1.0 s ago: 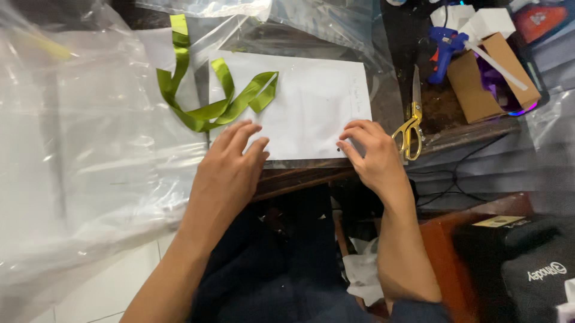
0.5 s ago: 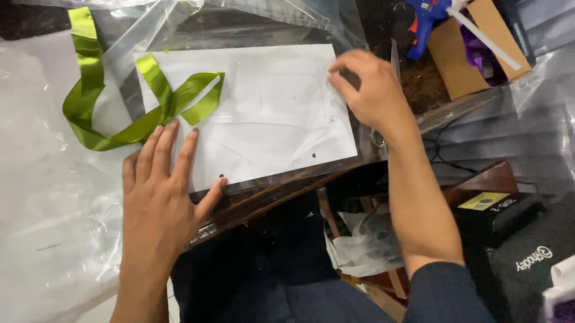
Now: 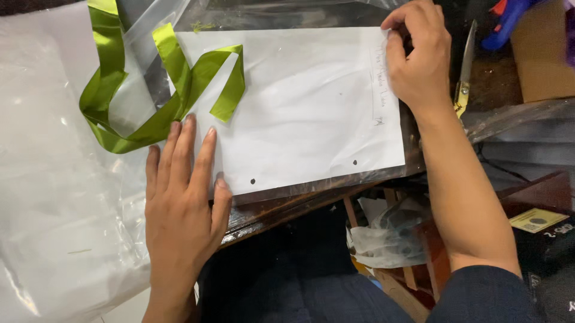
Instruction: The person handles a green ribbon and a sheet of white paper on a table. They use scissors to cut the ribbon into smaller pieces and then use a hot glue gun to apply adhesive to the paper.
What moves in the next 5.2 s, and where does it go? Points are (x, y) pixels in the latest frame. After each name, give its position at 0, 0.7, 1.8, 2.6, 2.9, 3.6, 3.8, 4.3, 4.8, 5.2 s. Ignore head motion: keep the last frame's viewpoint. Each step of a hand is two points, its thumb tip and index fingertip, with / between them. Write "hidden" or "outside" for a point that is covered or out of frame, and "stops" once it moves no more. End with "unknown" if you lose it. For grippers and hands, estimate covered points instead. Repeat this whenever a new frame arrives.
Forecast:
blue hot glue gun: (510, 13) (510, 13) (510, 13) (495, 118) (425, 159) (404, 165) (409, 157) (451, 171) (291, 164) (286, 155)
left hand: (217, 179)/(212, 132) (218, 195)/(225, 144) (333, 191)/(327, 151) (335, 171)/(349, 148) (330, 175)/(346, 142) (328, 178)/(344, 140) (328, 177)/(344, 140) (309, 183)/(332, 154) (212, 193)/(211, 189) (209, 191)/(211, 191)
right hand: (397, 35)/(389, 30) (398, 37)/(391, 31) (520, 55)/(525, 64) (473, 137)/(473, 113) (415, 174)/(423, 161) (396, 180)/(421, 177) (400, 174)/(431, 170) (422, 189)/(430, 169) (291, 185)/(306, 161) (283, 175)/(306, 151)

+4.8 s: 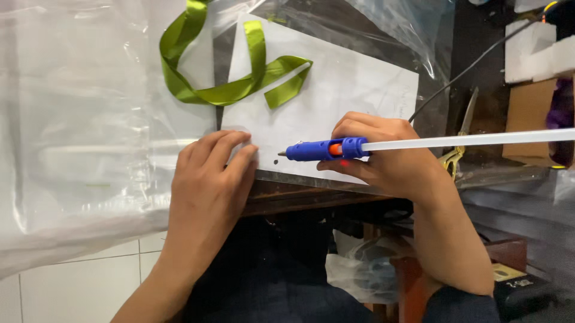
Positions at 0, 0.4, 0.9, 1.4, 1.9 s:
blue hot glue gun: (327, 150) (320, 144) (323, 154) (322, 149) (526, 115)
right hand: (321, 168)/(341, 150) (312, 161)/(339, 145) (320, 170)/(349, 151) (318, 167)/(345, 149) (499, 119)/(497, 125)

